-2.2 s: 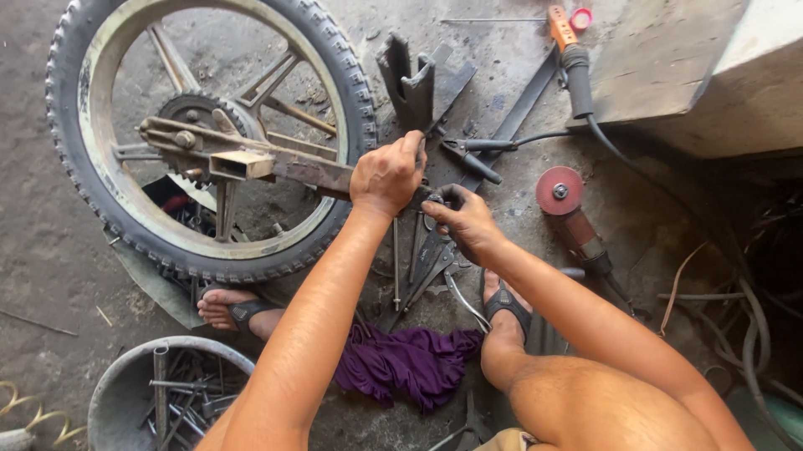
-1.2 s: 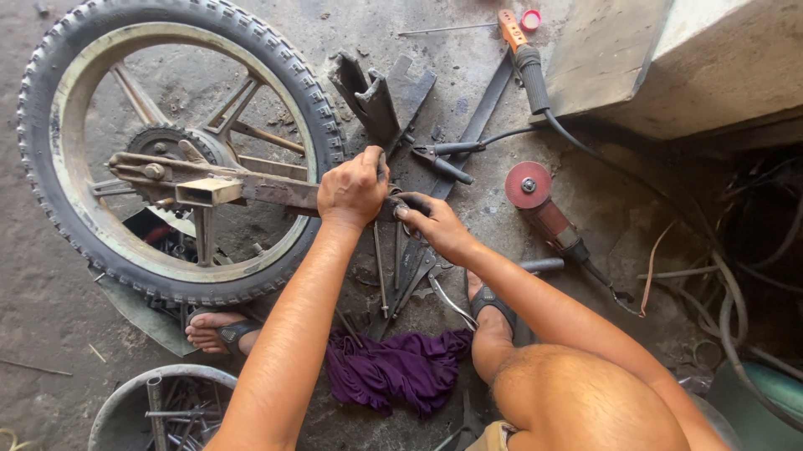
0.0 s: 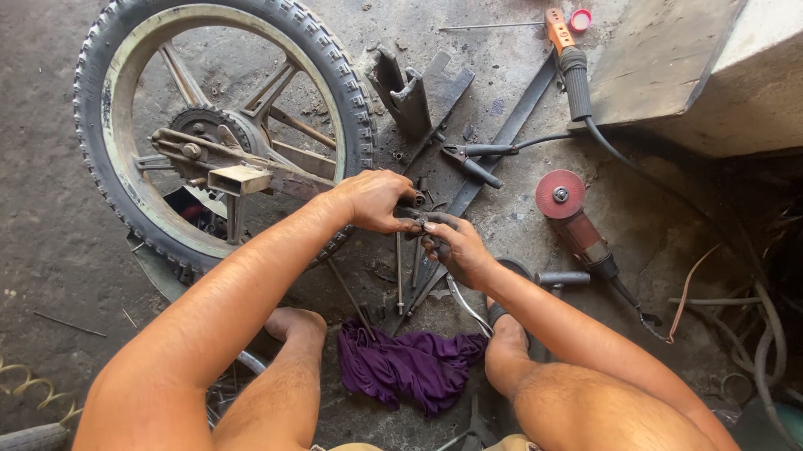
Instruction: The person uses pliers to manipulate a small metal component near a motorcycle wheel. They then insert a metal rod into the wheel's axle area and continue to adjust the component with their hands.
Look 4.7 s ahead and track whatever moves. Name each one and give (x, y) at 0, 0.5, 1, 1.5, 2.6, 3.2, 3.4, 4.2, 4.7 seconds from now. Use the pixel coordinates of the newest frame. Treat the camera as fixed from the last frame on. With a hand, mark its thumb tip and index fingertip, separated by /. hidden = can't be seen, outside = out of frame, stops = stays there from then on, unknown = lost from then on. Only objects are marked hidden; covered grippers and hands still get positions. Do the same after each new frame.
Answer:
small black rubber piece: (420, 219) (421, 220) (422, 218) (422, 224) (420, 224) (424, 223) (424, 221) (467, 221) hidden
left hand: (414, 228)/(404, 212) (414, 229)/(399, 211) (423, 235)/(401, 213) (417, 235)/(404, 219) (418, 239)/(402, 221) (417, 241)/(402, 220) (416, 240)/(401, 221) (423, 230)/(404, 216) (411, 197)/(392, 194)
right hand: (428, 222)/(419, 215) (429, 228)/(421, 213) (408, 229)/(413, 211) (411, 231)/(414, 217) (411, 233)/(414, 215) (415, 230)/(418, 226) (422, 230)/(419, 225) (473, 240)/(478, 225) (501, 161)/(505, 160)

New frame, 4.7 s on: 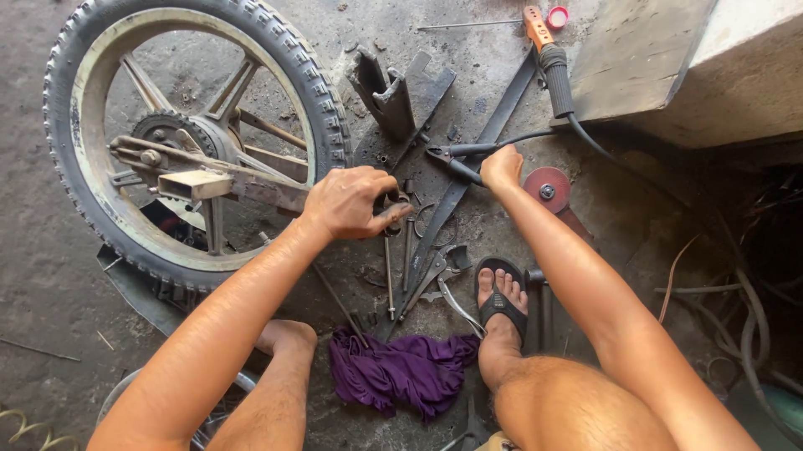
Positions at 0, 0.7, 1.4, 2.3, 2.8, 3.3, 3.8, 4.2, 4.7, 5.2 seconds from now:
motorcycle wheel with swingarm: (197, 150) (187, 154) (193, 123) stops
small black rubber piece: hidden hidden (490, 250) (446, 248) (442, 255) (434, 258) (432, 255) (431, 257) (431, 251) (431, 259)
left hand: (406, 203)/(386, 200) (386, 187)/(376, 179) (431, 292)/(428, 287) (438, 252)/(443, 237) (435, 258)/(441, 251) (429, 249)/(432, 253) (433, 260)/(429, 253) (430, 258)/(428, 255) (428, 253)/(429, 247) (430, 268)/(422, 260)
right hand: (494, 159)/(498, 157) (499, 157)/(508, 149) (481, 260)/(483, 243) (459, 250)/(453, 255) (450, 253)/(448, 253) (441, 255)/(437, 253) (440, 256)/(440, 249) (440, 252)/(435, 254) (435, 252)/(440, 246) (433, 268)/(440, 256)

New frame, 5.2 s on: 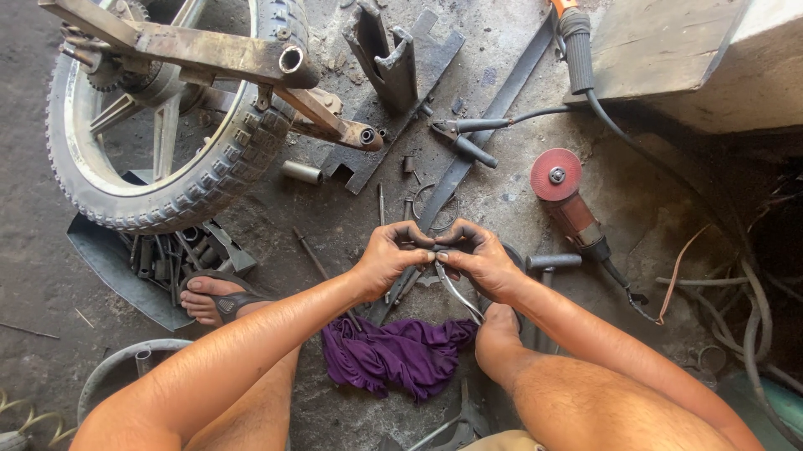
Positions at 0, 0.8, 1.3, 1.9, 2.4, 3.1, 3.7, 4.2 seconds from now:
right hand: (438, 257)/(446, 245) (441, 258)/(442, 251) (437, 253)/(440, 255) (438, 255)/(441, 252) (436, 263)/(436, 253) (435, 237)/(436, 240) (433, 257)/(432, 248) (426, 262)/(427, 244)

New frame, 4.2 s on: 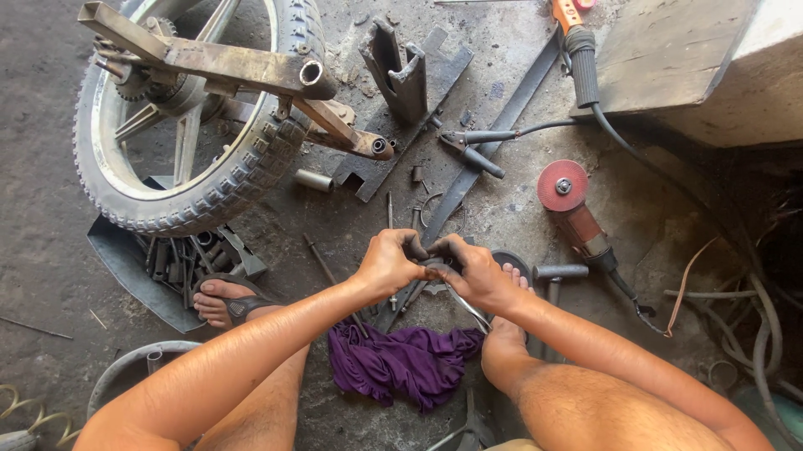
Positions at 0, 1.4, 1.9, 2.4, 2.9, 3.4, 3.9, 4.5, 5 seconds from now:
motorcycle wheel with swingarm: (198, 94) (200, 75) (193, 121) (194, 126) (187, 125) (179, 128) stops
small black rubber piece: (432, 261) (469, 254) (470, 254) (414, 204) (415, 206) (443, 180) (428, 175) (428, 174) (426, 168)
left hand: (434, 277)/(426, 261) (367, 171)/(350, 176) (401, 191)/(379, 190) (401, 175)/(383, 177) (417, 147)/(402, 150) (420, 167)/(421, 143) (421, 190)/(424, 160) (414, 177)/(408, 179) (417, 173)/(414, 164)
right hand: (432, 269)/(433, 251) (459, 262)/(460, 262) (467, 245)/(465, 240) (413, 221)/(412, 188) (413, 223)/(414, 188) (447, 165)/(445, 160) (437, 153)/(437, 154) (430, 179)/(426, 165) (430, 168)/(428, 164)

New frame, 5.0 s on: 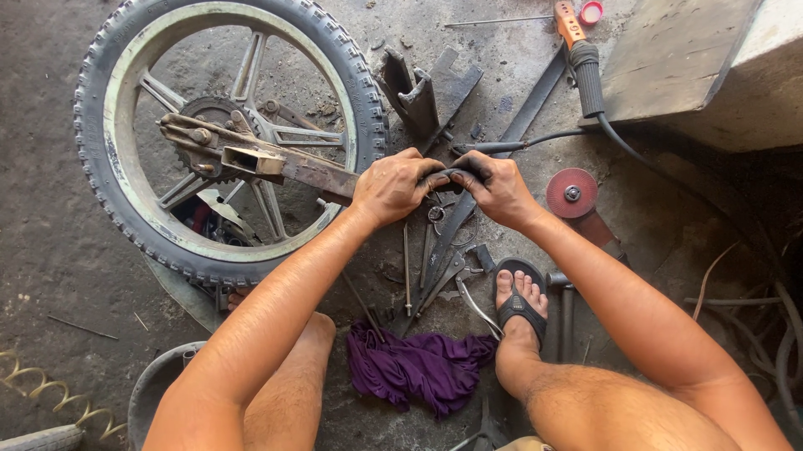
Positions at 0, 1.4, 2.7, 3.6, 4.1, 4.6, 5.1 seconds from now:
small black rubber piece: (449, 175) (447, 178) (443, 177) (443, 178) (440, 179) (443, 191) (448, 208)
left hand: (441, 180)/(438, 172) (437, 180)/(434, 179) (433, 188)/(427, 181) (438, 184)/(431, 180) (437, 187)/(427, 181) (424, 200)/(442, 166) (429, 218)/(455, 181)
right hand: (453, 176)/(451, 172) (450, 179)/(448, 173) (449, 180)/(454, 173) (451, 171)/(449, 176) (447, 178)/(450, 172) (451, 198)/(456, 187) (458, 227)/(456, 212)

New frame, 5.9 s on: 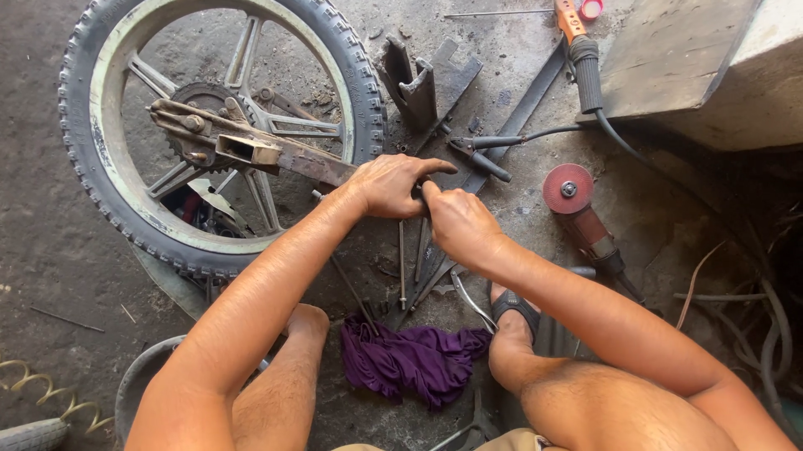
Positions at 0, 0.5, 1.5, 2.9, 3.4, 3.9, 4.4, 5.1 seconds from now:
motorcycle wheel with swingarm: (222, 133) (221, 133) (224, 126) (226, 125) (221, 110) (222, 96) (218, 105) (214, 118)
small black rubber piece: (422, 192) (430, 186) (433, 214) hidden hidden hidden hidden hidden
left hand: (421, 202)/(450, 169) (416, 200)/(444, 164) (413, 191)/(449, 151) (414, 205)/(452, 155) (406, 195)/(446, 142) (403, 196)/(443, 147) (405, 194)/(442, 145) (408, 195)/(437, 150)
right hand: (441, 209)/(433, 200) (426, 221)/(446, 199) (430, 211)/(430, 215) (458, 251)/(448, 243) (462, 256)/(457, 241) (466, 251)/(461, 245) (423, 241)/(444, 208) (434, 220)/(437, 215)

